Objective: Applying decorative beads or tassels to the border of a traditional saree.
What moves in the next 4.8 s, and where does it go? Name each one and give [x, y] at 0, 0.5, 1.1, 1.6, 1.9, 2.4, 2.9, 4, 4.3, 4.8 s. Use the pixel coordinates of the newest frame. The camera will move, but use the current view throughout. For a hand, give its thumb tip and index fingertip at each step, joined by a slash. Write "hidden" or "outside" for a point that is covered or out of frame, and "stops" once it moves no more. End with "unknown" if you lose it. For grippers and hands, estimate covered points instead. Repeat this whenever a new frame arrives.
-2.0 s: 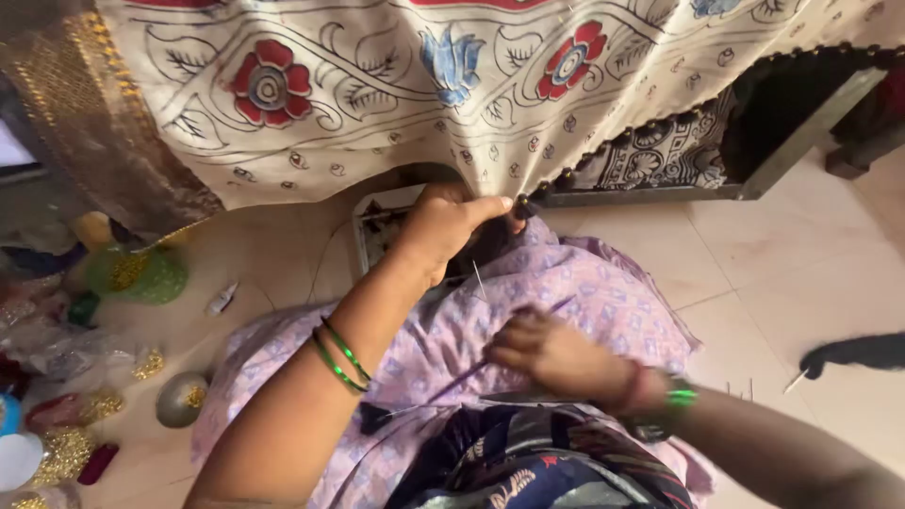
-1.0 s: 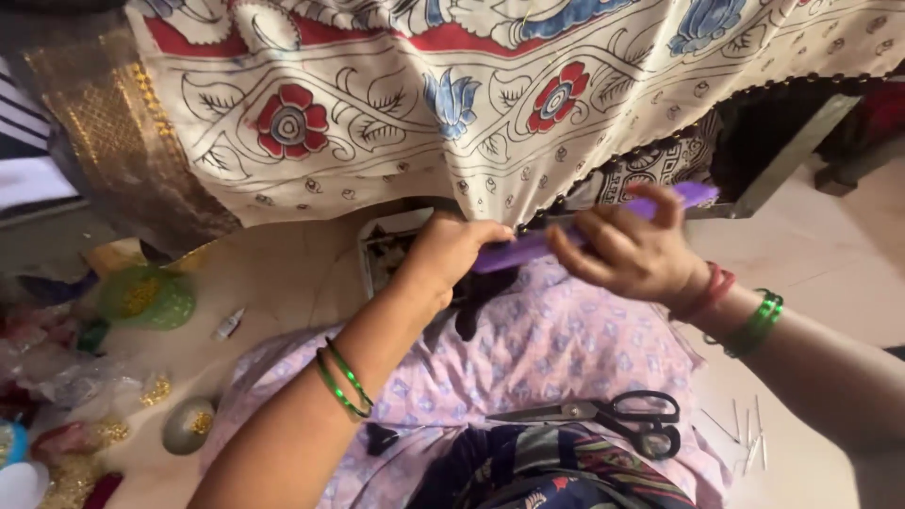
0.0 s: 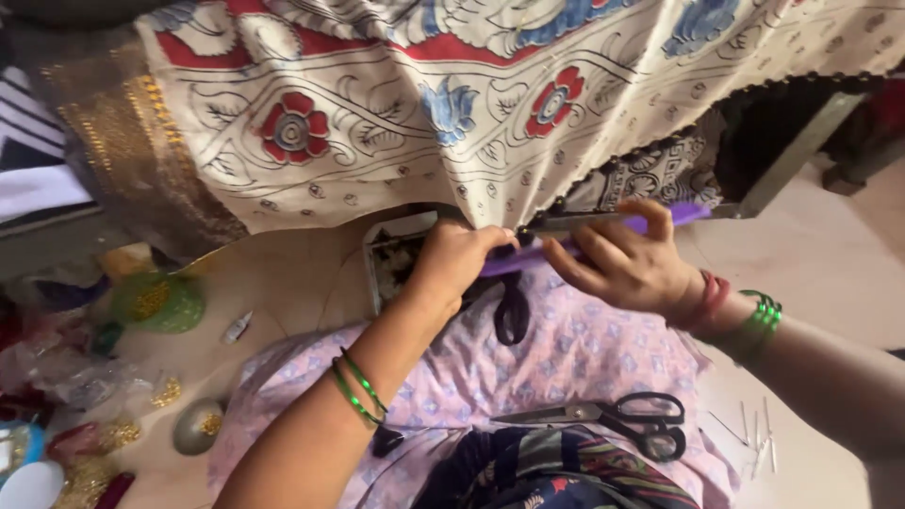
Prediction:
purple comb: [594, 240] [589, 348] [645, 269] [580, 331] [526, 411] [526, 411] [526, 411] [526, 411] [526, 411] [500, 399]
cream floral printed saree: [448, 112] [450, 112] [443, 114] [449, 119] [447, 120] [460, 121] [455, 123] [456, 129] [465, 121] [454, 108]
black tassel thread bundle: [511, 308] [508, 275] [515, 309] [508, 259] [521, 270] [521, 281] [549, 284] [535, 311] [519, 261] [510, 262]
left hand: [507, 235]/[511, 240] [505, 233]/[515, 241] [514, 255]/[522, 249] [512, 260]/[523, 271] [523, 283]/[536, 300] [528, 246]/[520, 275] [534, 247]/[542, 251] [531, 263]/[544, 267] [513, 256]/[516, 252] [520, 225]/[523, 217]
right hand: [570, 251]/[546, 244] [586, 351]/[582, 347] [639, 291]/[657, 267] [591, 320]/[584, 301] [546, 247]/[519, 250] [537, 279]/[518, 291] [554, 300]/[542, 320] [551, 280]/[532, 260] [539, 246]/[527, 252] [514, 397]/[508, 370]

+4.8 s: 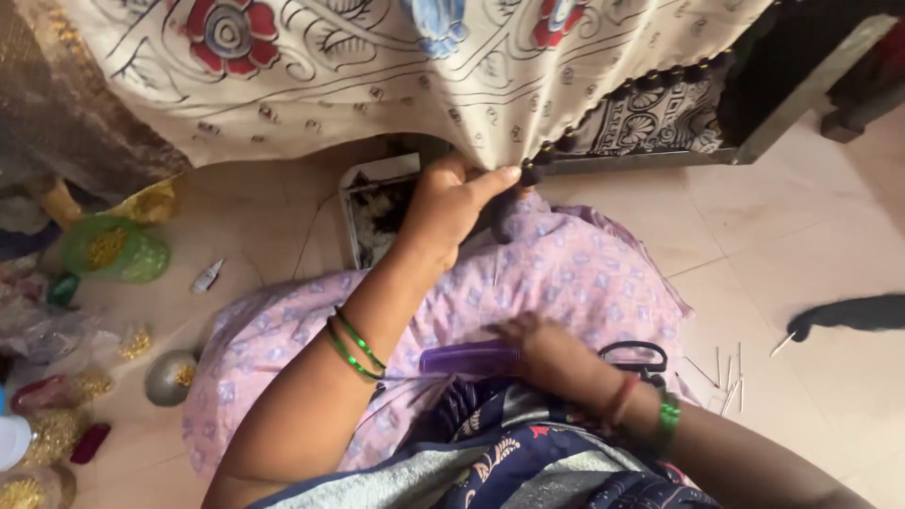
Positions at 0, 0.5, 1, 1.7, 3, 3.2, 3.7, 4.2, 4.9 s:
purple comb: [488, 358] [613, 189] [605, 246] [516, 362] stops
cream floral printed saree: [441, 35] [436, 30] [436, 38] [442, 45] [467, 51] [476, 55] [455, 58] [451, 37] [457, 42]
black tassel thread bundle: [501, 215] [482, 228] [498, 229] [509, 223] [518, 235] [517, 228] [516, 213] hidden hidden
thin gold thread: hidden hidden hidden hidden [548, 129] [558, 161] hidden hidden hidden
left hand: [513, 174]/[516, 166] [509, 180]/[517, 195] [507, 187]/[512, 199] [509, 217]/[523, 226] [536, 208]/[537, 213] [535, 210]/[536, 222] [503, 199]/[511, 199] [510, 205]/[516, 206] [516, 214]/[516, 224]
right hand: [502, 355]/[496, 328] [590, 208]/[569, 184] [587, 247]/[563, 258] [548, 278]/[554, 241] [566, 30]/outside [591, 130]/[584, 127] [824, 211]/[800, 213] [506, 273]/[470, 207] [566, 249]/[552, 224]

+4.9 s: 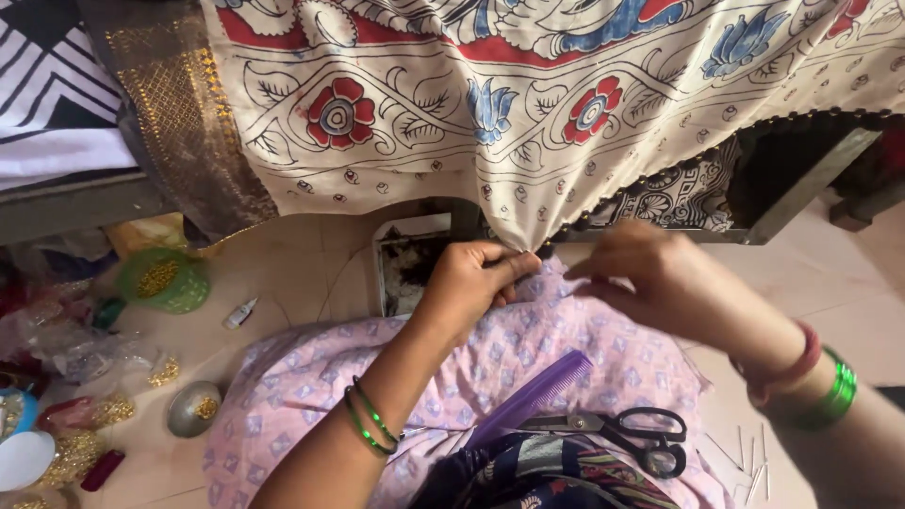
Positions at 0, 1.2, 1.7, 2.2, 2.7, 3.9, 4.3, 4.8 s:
cream floral printed saree: [489, 110] [503, 121] [486, 125] [481, 118] [487, 125] [482, 130] [475, 131] [469, 132]
left hand: [534, 262]/[533, 271] [518, 274]/[524, 271] [506, 273]/[500, 264] [507, 271]/[513, 263] [506, 263]/[500, 260] [515, 268]/[505, 265] [530, 280]/[522, 275] [536, 284]/[536, 277]
right hand: [581, 296]/[569, 273] [530, 290]/[521, 271] [505, 254]/[490, 252] [530, 274]/[525, 263] [511, 240]/[496, 234] [536, 264]/[534, 269] [530, 266]/[533, 267] [552, 275]/[541, 266]

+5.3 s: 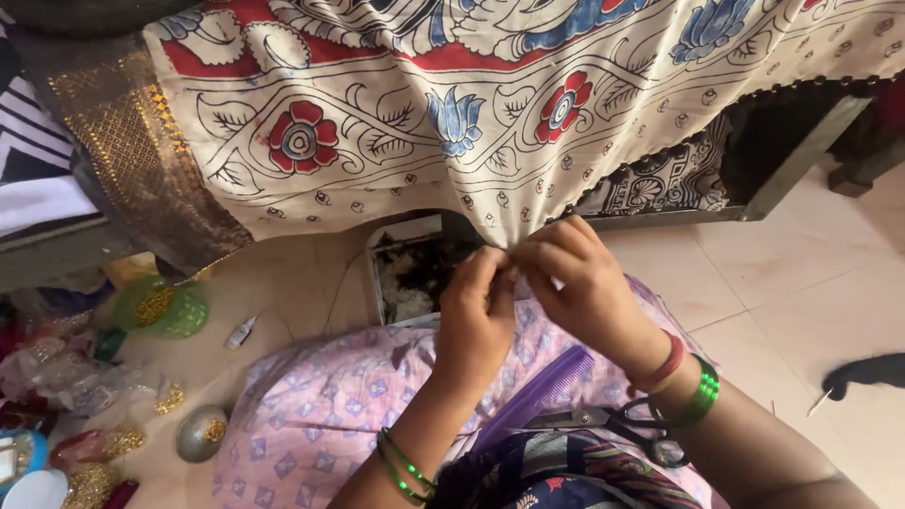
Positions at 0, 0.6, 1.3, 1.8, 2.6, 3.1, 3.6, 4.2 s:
cream floral printed saree: [454, 122] [449, 134] [442, 136] [437, 141] [443, 133] [436, 134] [430, 135] [438, 102]
black tassel thread bundle: [499, 280] [514, 287] [512, 282] [508, 288] [503, 295] [515, 290] [519, 286] [521, 267]
left hand: [512, 270]/[507, 266] [532, 293]/[532, 283] [502, 272]/[493, 267] [503, 263]/[498, 263] [500, 271]/[499, 272] [522, 272]/[519, 271] [504, 256]/[513, 253] [518, 279]/[519, 277]
right hand: [526, 272]/[514, 252] [548, 241]/[552, 233] [535, 277]/[534, 267] [552, 261]/[539, 255] [518, 271]/[504, 257] [540, 288]/[529, 262] [552, 260]/[562, 258] [548, 309]/[548, 306]

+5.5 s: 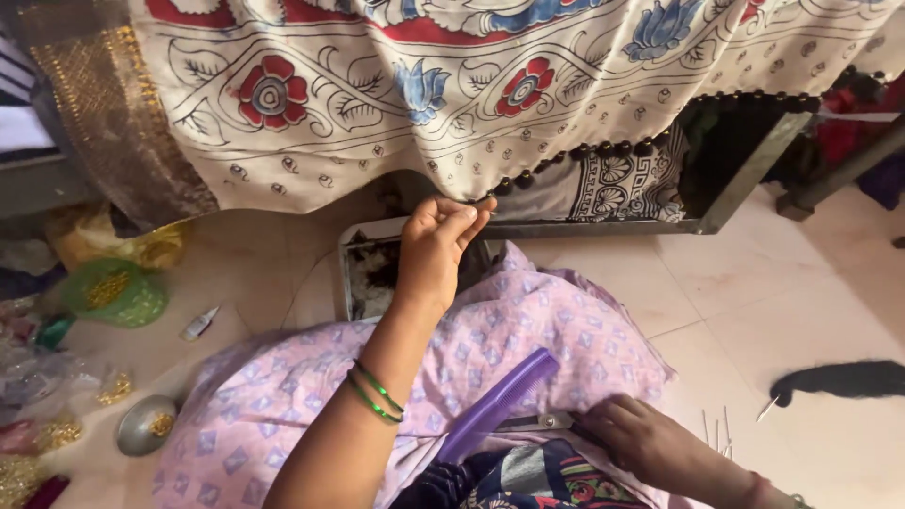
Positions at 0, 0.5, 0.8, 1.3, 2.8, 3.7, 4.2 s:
black-handled scissors: [568, 421] [634, 391] [580, 318] [591, 312] [567, 235] [563, 401] [563, 401]
cream floral printed saree: [420, 92] [424, 90] [406, 92] [411, 90] [419, 89] [430, 111] [430, 111]
black tassel thread bundle: [477, 243] [470, 262] [465, 266] [458, 252] [474, 264] [426, 370] [457, 283]
left hand: [469, 209]/[466, 214] [467, 224]/[464, 229] [453, 244]/[448, 243] [451, 218]/[438, 197] [474, 240]/[487, 243] [445, 409]/[457, 413] [393, 325]/[382, 294]
right hand: [601, 455]/[581, 424] [652, 420]/[637, 410] [613, 369]/[620, 363] [615, 369]/[629, 356] [605, 293]/[605, 249] [455, 326]/[448, 319] [484, 267]/[467, 251]

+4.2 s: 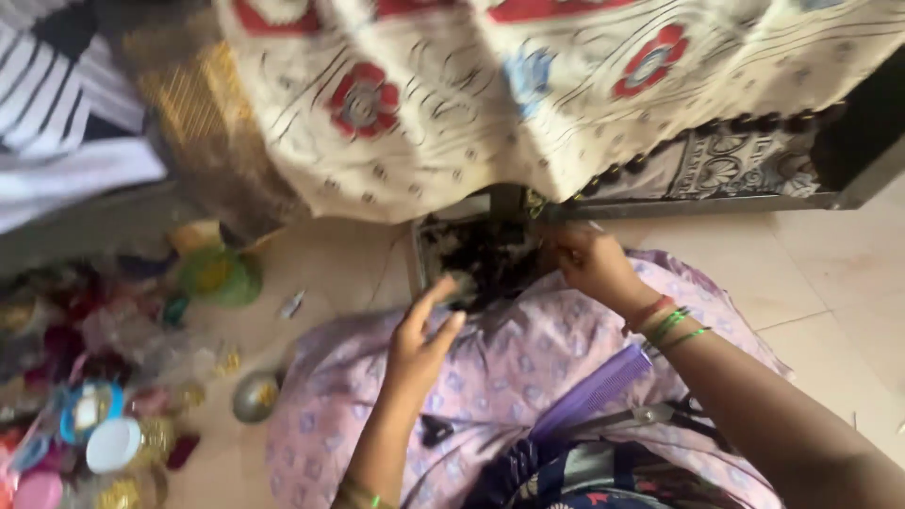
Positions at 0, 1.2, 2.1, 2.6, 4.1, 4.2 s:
cream floral printed saree: [516, 85] [496, 91] stops
black tassel thread bundle: [526, 269] [544, 267] [470, 256] [486, 244] hidden hidden
steel needle: hidden hidden hidden [549, 266] [552, 249] [555, 247]
left hand: [461, 316]/[449, 282] [532, 250]/[534, 243] [542, 250]/[545, 252] [542, 231]/[549, 266] [534, 228]/[553, 258] [547, 233]/[565, 252]
right hand: [556, 252]/[538, 235] [570, 252]/[560, 252] [555, 264]/[550, 263] [568, 280]/[559, 275] [557, 265]/[568, 256] [570, 250]/[586, 244]

